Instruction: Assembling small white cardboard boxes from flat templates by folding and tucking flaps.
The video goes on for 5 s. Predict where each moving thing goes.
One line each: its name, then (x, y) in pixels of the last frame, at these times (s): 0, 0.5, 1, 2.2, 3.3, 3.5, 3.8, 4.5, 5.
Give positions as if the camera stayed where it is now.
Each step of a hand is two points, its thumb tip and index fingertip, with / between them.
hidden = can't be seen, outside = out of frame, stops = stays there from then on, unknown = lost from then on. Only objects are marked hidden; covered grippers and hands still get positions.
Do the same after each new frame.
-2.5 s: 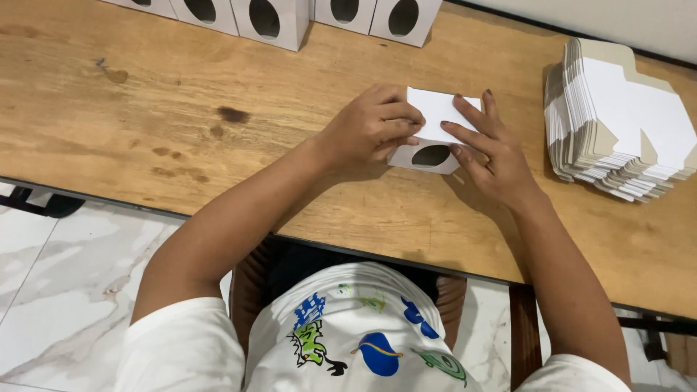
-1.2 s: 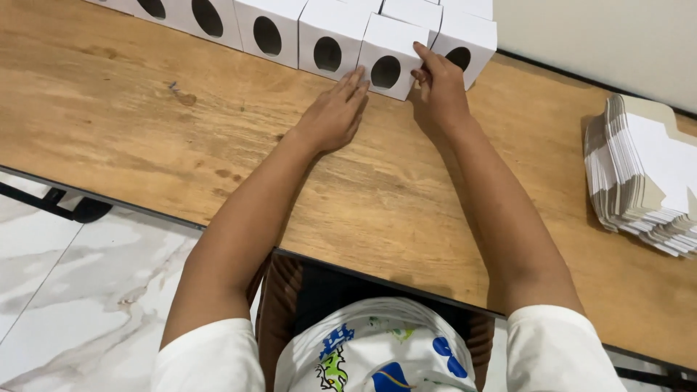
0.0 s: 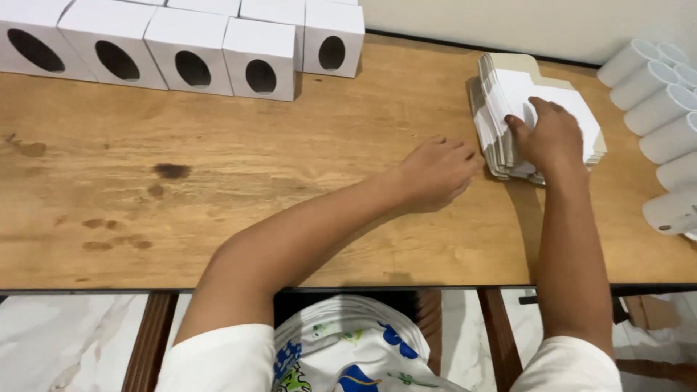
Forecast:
white cardboard box template with oval cutout: (541, 107) (548, 113) (561, 85) (408, 188) (396, 182) (390, 185) (386, 183) (383, 182) (388, 185)
left hand: (465, 181)/(470, 165) (487, 180)/(510, 135) (489, 179)/(510, 137) (377, 142)/(386, 145) (356, 171)/(355, 119) (360, 183)/(360, 124) (348, 144)/(369, 128) (335, 131)/(374, 130) (338, 144)/(360, 124)
right hand: (514, 118)/(529, 101) (517, 126)/(535, 118) (585, 102)/(576, 125) (405, 214)/(389, 146) (390, 195)/(377, 135) (387, 196)/(372, 139) (386, 198)/(372, 137) (388, 197)/(376, 134) (391, 194)/(381, 132)

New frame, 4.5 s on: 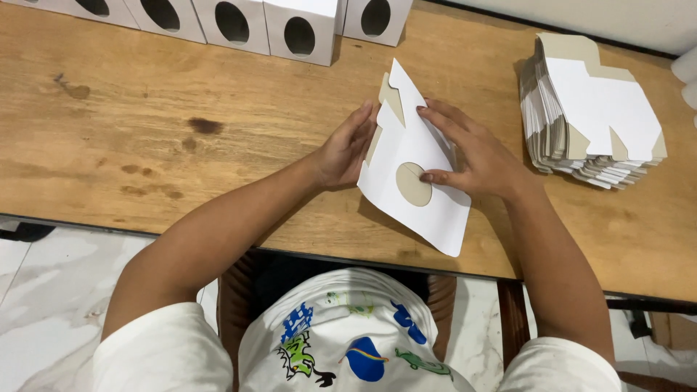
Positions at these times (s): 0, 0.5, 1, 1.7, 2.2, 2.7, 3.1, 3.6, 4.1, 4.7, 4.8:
left hand: (375, 101)/(415, 104) (376, 116)/(401, 96) (373, 115)/(384, 78) (378, 147)/(392, 94) (392, 157)/(389, 99) (400, 157)/(397, 98) (401, 161)/(407, 104) (393, 158)/(391, 107) (385, 172)/(398, 141) (395, 170)/(412, 152) (394, 166)/(409, 156)
right hand: (422, 177)/(418, 108) (425, 174)/(423, 108) (433, 166)/(426, 111) (429, 168)/(412, 118) (426, 169)/(408, 120) (427, 170)/(417, 123) (422, 173)/(409, 125) (415, 164)/(390, 139) (412, 164)/(378, 156) (404, 168)/(387, 153) (404, 166)/(387, 147)

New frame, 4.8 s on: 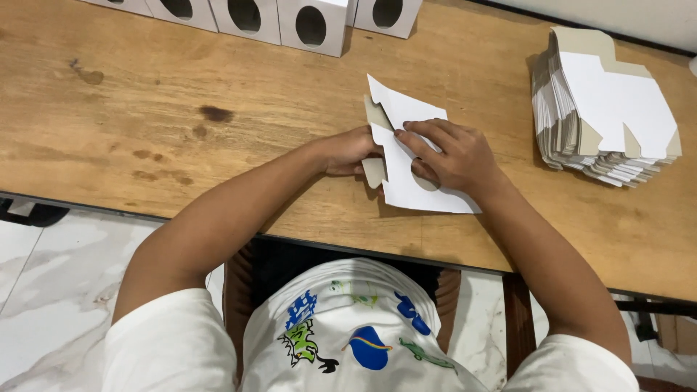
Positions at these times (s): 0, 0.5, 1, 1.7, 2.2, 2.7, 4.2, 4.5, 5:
white cardboard box template with oval cutout: (420, 150) (430, 136) (441, 136) (446, 152) (431, 164) (429, 181) (436, 176) (432, 173) (434, 163)
left hand: (402, 155)/(417, 145) (410, 148)/(424, 137) (401, 152)/(415, 135) (412, 144)/(422, 95) (419, 143)/(427, 105) (422, 141)/(427, 133) (401, 133)/(403, 137) (404, 133)/(404, 132) (405, 138)/(414, 131)
right hand: (412, 155)/(395, 136) (425, 138)/(402, 127) (472, 118)/(445, 92) (475, 116)/(466, 113) (453, 134)/(449, 129) (434, 180)/(423, 133) (434, 161)/(426, 130) (430, 159)/(428, 130) (436, 157)/(439, 124)

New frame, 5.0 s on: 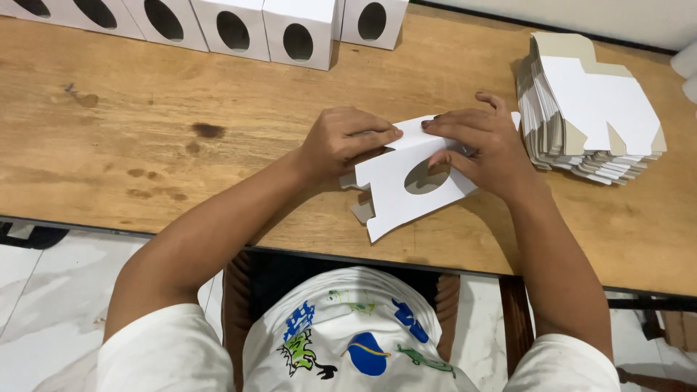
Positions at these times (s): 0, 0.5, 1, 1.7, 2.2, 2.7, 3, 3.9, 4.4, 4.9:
white cardboard box template with oval cutout: (423, 169) (422, 165) (430, 171) (425, 178) (415, 168) (409, 136) (416, 140) (402, 109) (411, 125) (420, 130)
left hand: (391, 146)/(400, 139) (395, 153)/(405, 146) (406, 165)/(414, 154) (395, 150)/(400, 142) (397, 143)/(402, 126) (385, 118)/(387, 97) (391, 144)/(406, 137) (346, 92)/(339, 79) (393, 125)/(365, 104) (391, 147)/(379, 105)
right hand: (425, 163)/(426, 131) (420, 157)/(422, 143) (413, 156)/(415, 156) (438, 140)/(443, 139) (436, 149)/(444, 142) (423, 163)/(428, 146) (431, 152)/(438, 131) (399, 154)/(403, 162) (392, 161)/(409, 143) (396, 152)/(408, 105)

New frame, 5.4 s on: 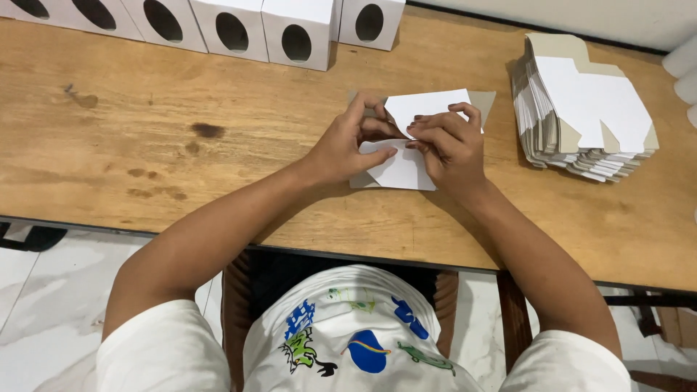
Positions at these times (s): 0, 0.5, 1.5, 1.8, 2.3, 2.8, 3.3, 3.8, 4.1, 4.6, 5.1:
white cardboard box template with oval cutout: (416, 137) (414, 136) (408, 124) (410, 107) (419, 108) (412, 124) (400, 120) (419, 118) (423, 141) (408, 154) (373, 144)
left hand: (395, 154)/(384, 119) (393, 142)/(379, 126) (382, 134)/(359, 121) (357, 104)/(351, 99) (383, 155)/(386, 126) (386, 189)/(386, 177) (385, 159)/(370, 138) (382, 171)/(386, 160) (391, 166)/(396, 174) (355, 189)/(379, 139) (318, 164)/(329, 141)
right hand: (407, 140)/(409, 135) (406, 137)/(411, 130) (439, 116)/(445, 120) (439, 117)/(444, 124) (431, 133)/(436, 113) (418, 148)/(420, 154) (408, 165)/(406, 137) (425, 153)/(443, 115) (436, 158)/(493, 99) (420, 179)/(480, 127) (394, 187)/(427, 112)

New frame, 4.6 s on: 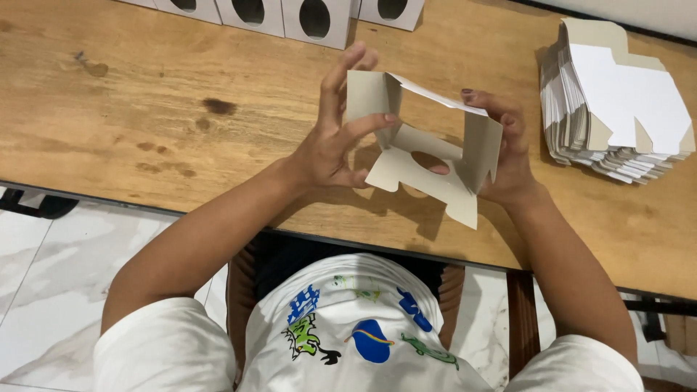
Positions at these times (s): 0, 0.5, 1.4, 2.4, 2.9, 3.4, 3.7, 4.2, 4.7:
white cardboard box template with oval cutout: (427, 144) (391, 131) (400, 135) (397, 116) (399, 112) (404, 117) stops
left hand: (369, 178)/(397, 126) (332, 150)/(345, 125) (396, 185)/(380, 135) (394, 171)/(374, 135) (390, 161)/(369, 144) (394, 171)/(370, 151) (397, 179)/(370, 155) (399, 188)/(383, 153) (398, 177)/(375, 142)
right hand: (436, 171)/(510, 119) (409, 178)/(453, 100) (427, 190)/(429, 146) (411, 146)/(407, 132) (417, 144)/(423, 137) (413, 155)/(409, 155) (417, 149)/(409, 159) (395, 165)/(395, 167) (402, 157)/(407, 152)

